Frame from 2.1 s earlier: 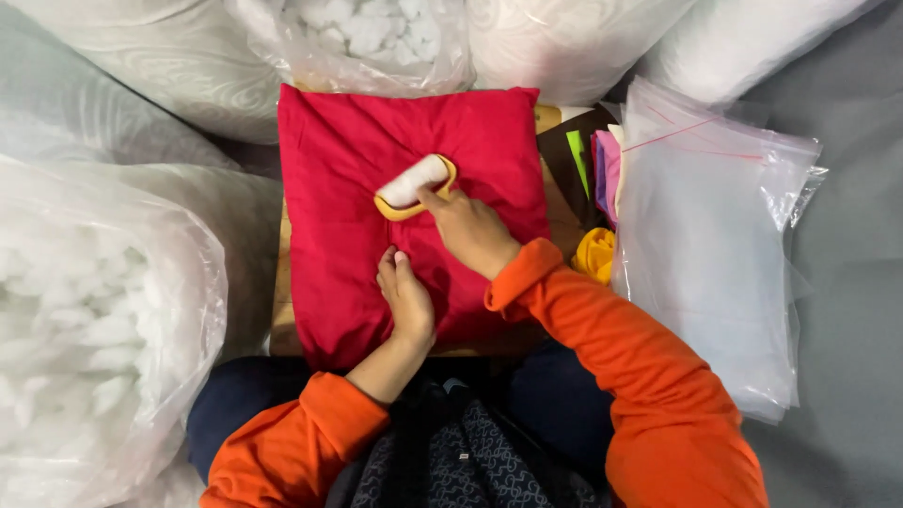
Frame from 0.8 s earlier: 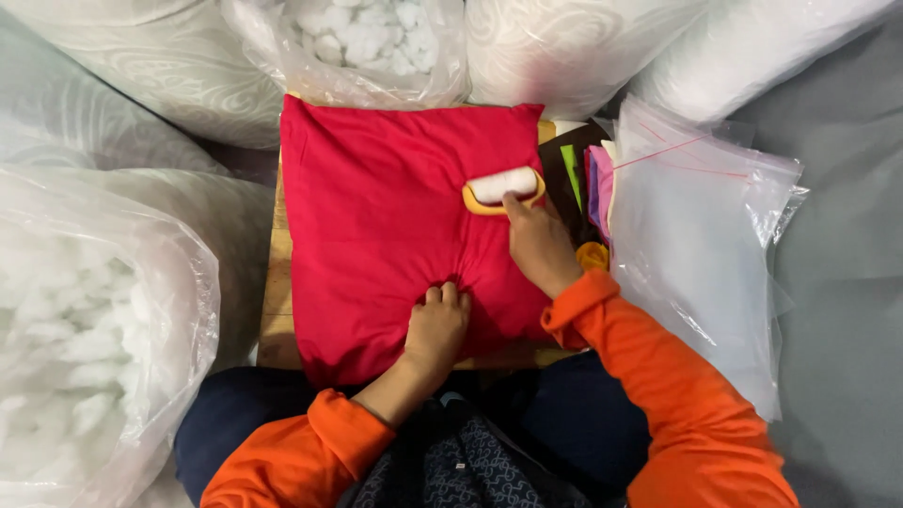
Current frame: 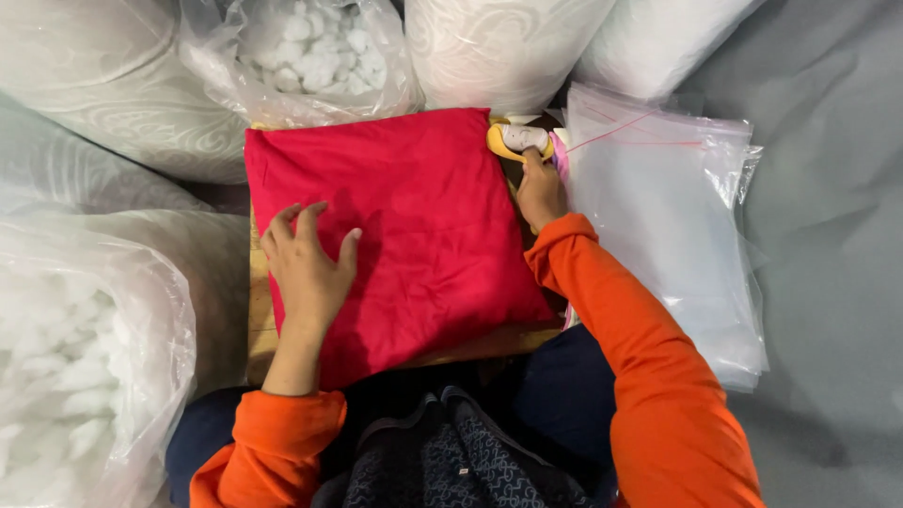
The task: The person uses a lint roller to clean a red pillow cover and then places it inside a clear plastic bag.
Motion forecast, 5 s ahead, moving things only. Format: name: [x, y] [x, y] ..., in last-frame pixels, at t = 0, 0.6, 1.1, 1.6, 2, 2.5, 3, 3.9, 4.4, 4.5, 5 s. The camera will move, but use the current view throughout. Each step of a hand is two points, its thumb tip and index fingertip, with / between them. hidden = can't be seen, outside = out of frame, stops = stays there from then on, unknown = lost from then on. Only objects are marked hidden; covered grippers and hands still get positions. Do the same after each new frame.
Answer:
yellow lint roller: [522, 148] [530, 175] stops
clear plastic zip bag: [663, 229] [663, 229] [671, 237] [680, 237] [666, 236] [663, 235] [662, 238] [656, 235] [654, 231] [648, 231] [616, 217]
left hand: [355, 237]/[322, 207] [343, 276]/[309, 222] [469, 290]/[474, 255] [630, 282]/[590, 237] [616, 293]/[582, 244] [609, 270]/[597, 237] [607, 249]/[591, 234] [612, 239]/[623, 225] [622, 234]/[607, 235] [613, 238]/[599, 241] [543, 144]/[546, 154]
right hand: [525, 167]/[522, 157] [555, 193]/[581, 153] [601, 214]/[606, 198] [649, 280]/[628, 270] [640, 284]/[660, 251] [647, 274]/[647, 254] [629, 281]/[650, 245] [642, 275]/[645, 265] [645, 271]/[644, 263] [627, 272]/[648, 256] [672, 284]/[676, 260]

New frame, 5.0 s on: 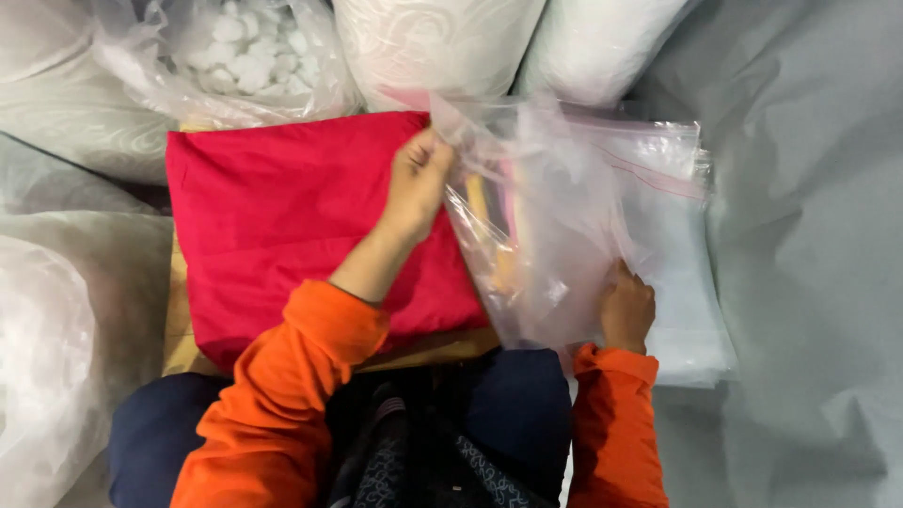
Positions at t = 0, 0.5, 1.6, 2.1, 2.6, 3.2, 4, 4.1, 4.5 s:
red pillow: [317, 240] [317, 240] [317, 240] [317, 240] [317, 240] [327, 248] [361, 263] [341, 266] [380, 239]
clear plastic zip bag: [533, 219] [256, 305] [208, 220] [268, 168] [260, 175] [144, 136] [202, 158] [198, 158] [125, 140]
left hand: [454, 144]/[456, 154] [184, 270]/[226, 233] [155, 309]/[155, 311] [347, 277]/[358, 268] [337, 272]/[338, 271] [78, 199]/[100, 200] [254, 225]/[260, 230] [252, 225]/[259, 229] [177, 187]/[170, 181]
right hand: [614, 289]/[618, 264] [440, 263]/[439, 181] [313, 313]/[299, 305] [377, 265]/[369, 269] [367, 267]/[357, 260] [420, 185]/[451, 186] [366, 236]/[386, 221] [298, 285]/[340, 221] [362, 255]/[363, 227]

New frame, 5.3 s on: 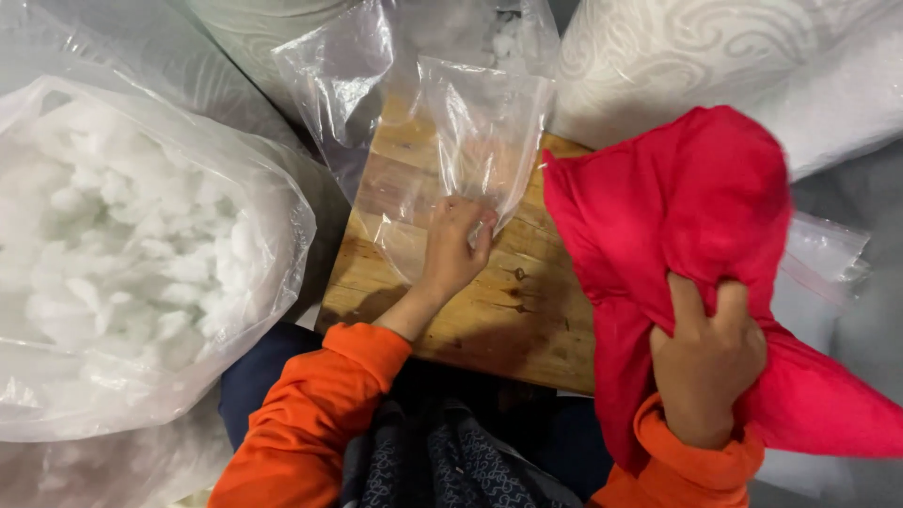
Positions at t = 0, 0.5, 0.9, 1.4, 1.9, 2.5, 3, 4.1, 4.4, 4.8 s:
red pillow: [691, 289] [658, 299] [561, 284] [538, 301] [511, 298] [520, 307] [554, 266] [502, 272] [488, 269] [521, 261]
clear plastic zip bag: [423, 134] [435, 129] [437, 132] [404, 129] [432, 139] [441, 128] [529, 135] [430, 159] [419, 153] [513, 150]
left hand: [485, 224]/[494, 223] [484, 210]/[491, 209] [493, 223]/[509, 196] [469, 240]/[484, 211] [500, 259]/[534, 235] [444, 245]/[446, 243] [461, 261]/[469, 254] [541, 269]/[557, 257] [531, 261]/[535, 228] [555, 303]/[559, 257]
right hand: [679, 307]/[678, 280] [640, 314]/[635, 292] [554, 312]/[564, 283] [566, 182]/[606, 154] [543, 220]/[540, 205] [466, 328]/[482, 256] [586, 253]/[594, 222] [520, 240]/[552, 217] [536, 238]/[568, 217] [555, 236]/[588, 214]

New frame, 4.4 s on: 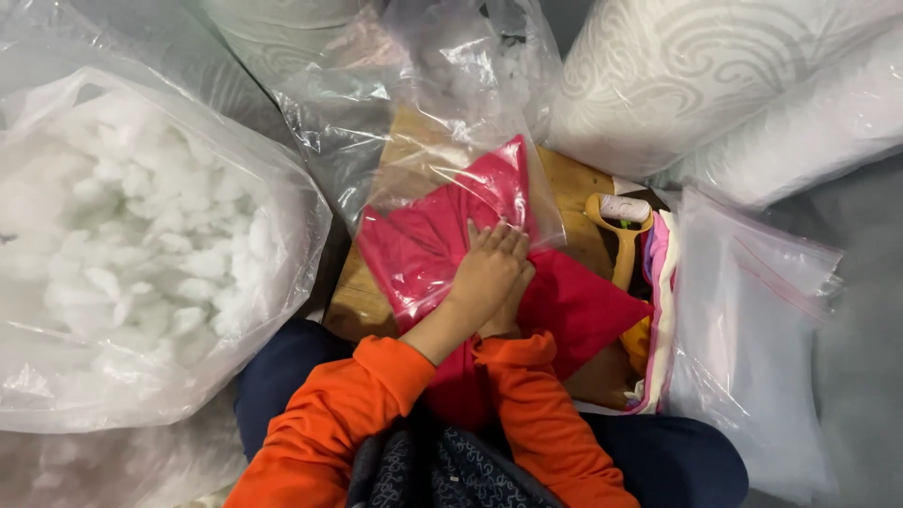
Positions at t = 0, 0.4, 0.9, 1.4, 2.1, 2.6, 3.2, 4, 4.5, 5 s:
red pillow: [487, 275] [521, 265] [533, 297] [509, 236] [520, 318] [496, 241] [513, 251] [489, 220] [497, 227] [502, 240]
clear plastic zip bag: [423, 162] [517, 158] [508, 168] [479, 145] [513, 227] [491, 215] [501, 243] [484, 218] [494, 227] [500, 247]
left hand: [528, 268]/[532, 237] [555, 304]/[560, 259] [503, 277]/[465, 256] [494, 278]/[463, 261] [501, 334]/[454, 306] [494, 343]/[463, 322] [494, 367]/[493, 370] [484, 355]/[474, 355] [524, 355]/[512, 298] [492, 266]/[476, 222]
right hand: [532, 247]/[564, 227] [552, 243]/[584, 223] [482, 287]/[509, 241] [458, 206]/[485, 153] [465, 304]/[494, 240] [437, 207]/[476, 151] [494, 226]/[537, 184] [449, 193]/[514, 145] [484, 238]/[512, 201] [565, 367]/[589, 302]

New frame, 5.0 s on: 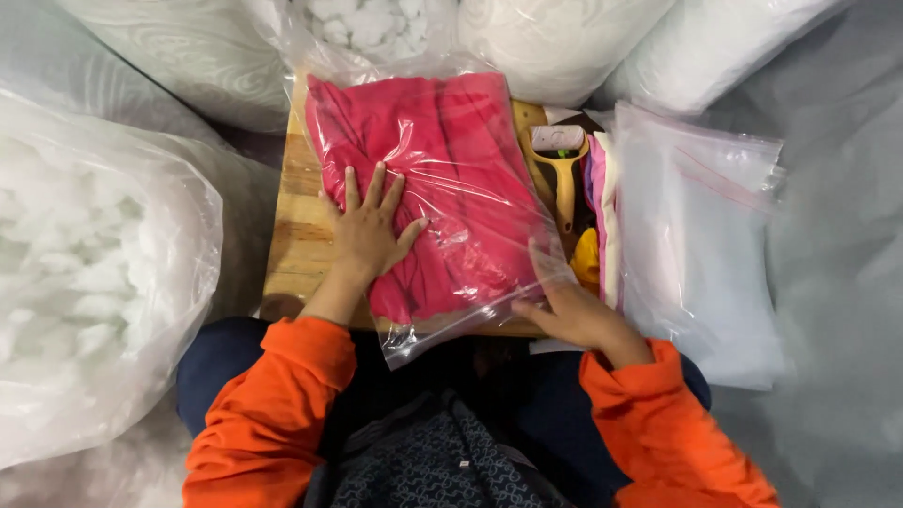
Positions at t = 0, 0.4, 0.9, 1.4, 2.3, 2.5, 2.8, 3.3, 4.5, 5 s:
red pillow: [430, 195] [432, 200] [435, 204] [441, 206] [483, 151] [489, 38] [432, 164] [414, 176] [416, 197] [416, 196]
clear plastic zip bag: [430, 202] [432, 208] [435, 215] [442, 213] [491, 119] [499, 20] [440, 174] [421, 185] [416, 204] [416, 200]
left hand: [424, 223]/[402, 181] [466, 270]/[458, 199] [347, 291]/[367, 238] [435, 371]/[429, 294] unknown
right hand: [510, 309]/[527, 241] [509, 316]/[505, 216] [557, 334]/[561, 221] [579, 276]/[568, 251] outside outside [632, 142]/[625, 143] [557, 156]/[557, 126] [454, 183]/[482, 161] [419, 133]/[433, 82]

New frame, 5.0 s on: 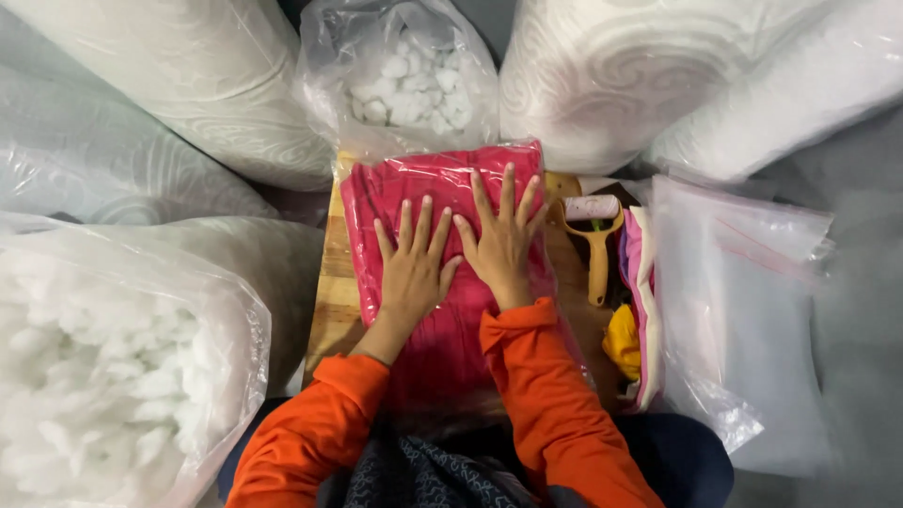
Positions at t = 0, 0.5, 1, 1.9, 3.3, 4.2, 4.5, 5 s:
red pillow: [451, 275] [453, 269] [452, 274] [491, 299] [480, 300] [472, 303] [473, 313] [508, 369]
clear plastic zip bag: [451, 279] [454, 273] [453, 280] [491, 290] [479, 290] [472, 293] [472, 304] [509, 358]
left hand: [460, 257]/[450, 209] [460, 258]/[449, 215] [376, 248]/[325, 222] [425, 321]/[432, 321] [487, 258]/[472, 225] [467, 232]/[457, 202] [398, 189]/[367, 188] [477, 256]/[484, 267]
right hand: [457, 217]/[473, 173] [455, 220]/[470, 181] [528, 213]/[543, 189] [581, 323]/[580, 323] [486, 259]/[504, 215] [475, 232]/[477, 198] [476, 254]/[482, 220] [528, 269]/[540, 214]

